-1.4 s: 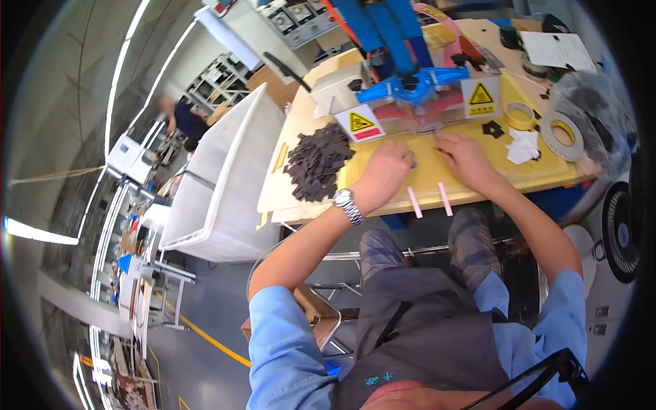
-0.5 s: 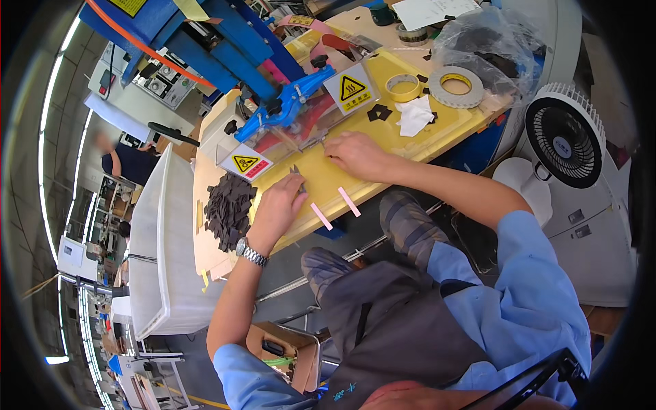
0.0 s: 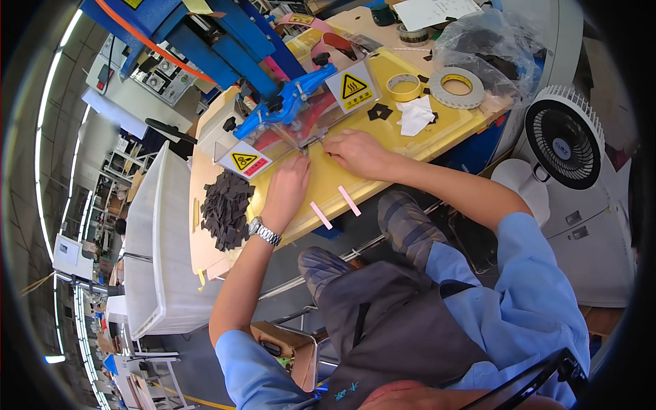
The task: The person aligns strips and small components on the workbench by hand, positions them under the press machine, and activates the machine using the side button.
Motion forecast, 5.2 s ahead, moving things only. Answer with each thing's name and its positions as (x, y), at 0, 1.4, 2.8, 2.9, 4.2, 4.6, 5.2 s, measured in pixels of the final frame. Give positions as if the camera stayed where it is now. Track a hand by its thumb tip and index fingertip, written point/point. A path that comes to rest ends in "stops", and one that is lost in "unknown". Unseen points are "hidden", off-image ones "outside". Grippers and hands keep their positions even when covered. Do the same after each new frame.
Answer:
small metal thread snips: (305, 154) (309, 159) hidden hidden hidden (326, 159) (328, 159)
left hand: (308, 172)/(308, 163) (312, 175)/(309, 168) (315, 167)/(321, 145) (316, 167)/(321, 145) (324, 165)/(321, 148) stops
right hand: (336, 157)/(329, 152) (335, 158)/(331, 156) (334, 162)/(331, 158) (334, 160)/(331, 157) (504, 128)/(496, 130) (505, 125)/(486, 112) unknown

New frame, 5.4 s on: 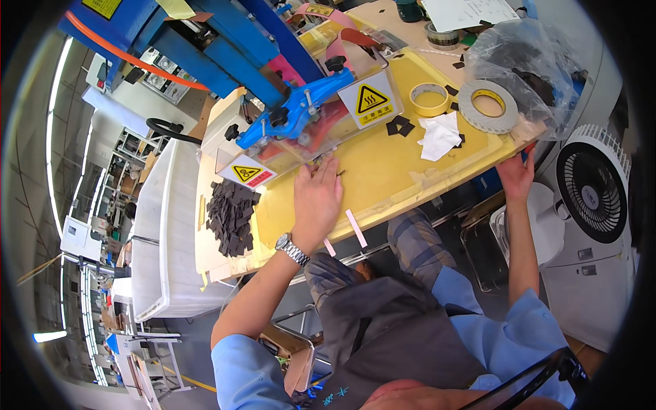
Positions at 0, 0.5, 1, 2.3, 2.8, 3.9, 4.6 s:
small metal thread snips: (339, 173) (340, 174) (340, 175) (279, 181) (274, 185) (271, 191) (271, 191)
left hand: (338, 181)/(335, 159) (339, 182)/(335, 160) (340, 183)/(336, 160) (300, 198)/(292, 190) (304, 199)/(299, 192) (313, 173)/(322, 148) (316, 168)/(324, 147)

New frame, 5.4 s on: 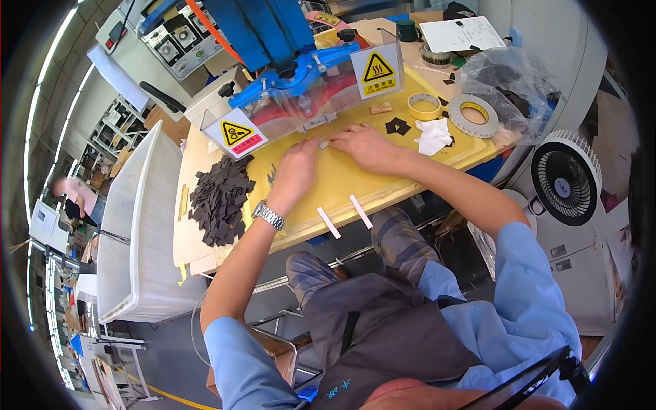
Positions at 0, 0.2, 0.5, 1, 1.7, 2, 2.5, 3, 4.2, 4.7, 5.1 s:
pale pink strip: (361, 211) (361, 211) (361, 211) (361, 211) (361, 211) (361, 211) (361, 211) (361, 211) (352, 211) (324, 186) (329, 164)
left hand: (312, 158)/(316, 141) (310, 162)/(319, 147) (311, 163)/(321, 148) (309, 157)/(318, 144) (310, 161)/(321, 147) (309, 163)/(321, 148) (310, 164)/(324, 148) (304, 176)/(314, 164) (338, 216)/(347, 190) (311, 195)/(314, 187) (315, 170)/(322, 158)
right hand: (351, 152)/(335, 143) (351, 152)/(335, 145) (349, 150)/(334, 143) (348, 152)/(332, 143) (348, 151)/(333, 143) (347, 153)/(334, 145) (349, 151)/(335, 143) (364, 159)/(354, 147) (362, 212)/(374, 235) (355, 165)/(369, 173) (341, 146)/(340, 136)

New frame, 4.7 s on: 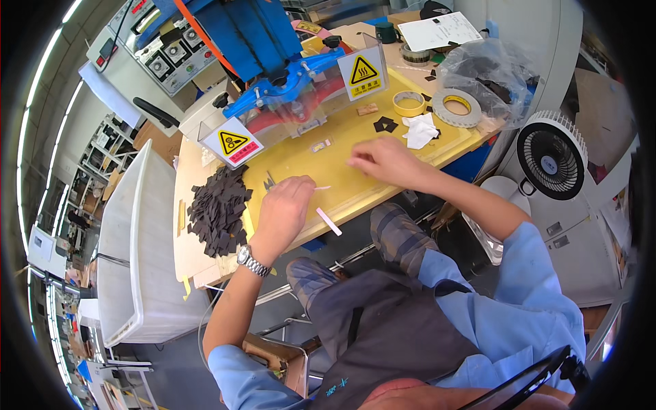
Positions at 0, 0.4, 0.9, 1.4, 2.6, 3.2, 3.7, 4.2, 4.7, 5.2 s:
pale pink strip: (320, 188) (322, 168) (325, 168) (326, 167) (326, 166) (323, 165) (312, 156) (314, 155) (321, 168) (321, 157)
left hand: (308, 197)/(311, 190) (309, 175)/(315, 162) (312, 173)/(318, 161) (313, 174)/(318, 160) (314, 172)/(319, 160) (311, 171)/(315, 160) (301, 165)/(305, 156) (299, 166)/(305, 156) (308, 178)/(307, 167) (308, 168)/(307, 162)
right hand: (348, 165)/(362, 172) (331, 149)/(330, 140) (337, 147)/(333, 146) (340, 149)/(336, 144) (335, 144)/(336, 142) (341, 135)/(342, 132) (347, 141)/(339, 134) (320, 150)/(317, 158) (336, 164)/(333, 165) (335, 153)/(329, 149)

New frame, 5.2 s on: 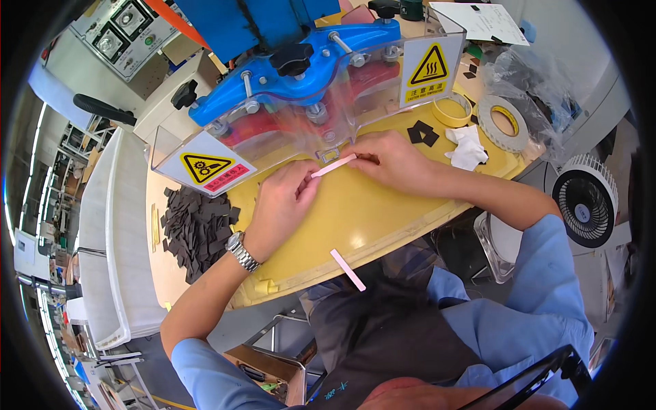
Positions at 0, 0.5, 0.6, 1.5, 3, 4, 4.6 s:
pale pink strip: (333, 166) (331, 162) (331, 163) (343, 195) (338, 168) (334, 163) hidden
left hand: (316, 181)/(316, 172) (316, 172)/(313, 167) (317, 173)/(314, 168) (331, 205)/(329, 196) (324, 180)/(322, 175) (321, 175)/(316, 168) (326, 180)/(322, 180)
right hand: (354, 165)/(347, 158) (352, 164)/(346, 154) (350, 164)/(346, 155) (370, 194)/(364, 190) (359, 168)/(354, 158) (353, 161)/(354, 156) (374, 163)/(365, 154)

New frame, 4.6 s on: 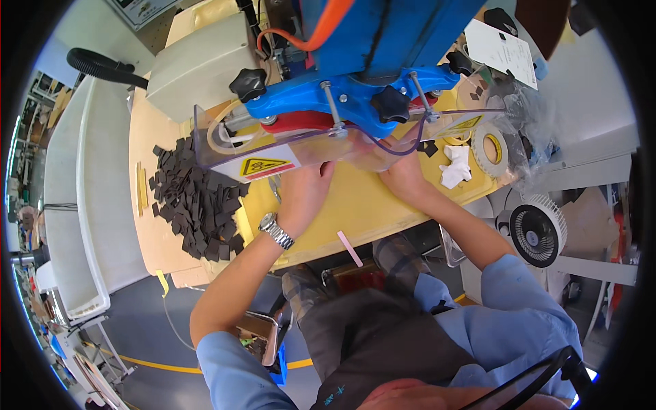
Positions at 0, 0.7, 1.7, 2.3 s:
left hand: (333, 163)/(327, 161) (340, 166)/(330, 171) (339, 165)/(339, 152) (342, 160)/(336, 157)
right hand: (378, 156)/(372, 147) (370, 157)/(368, 146) (388, 162)/(387, 155) (396, 196)/(390, 187)

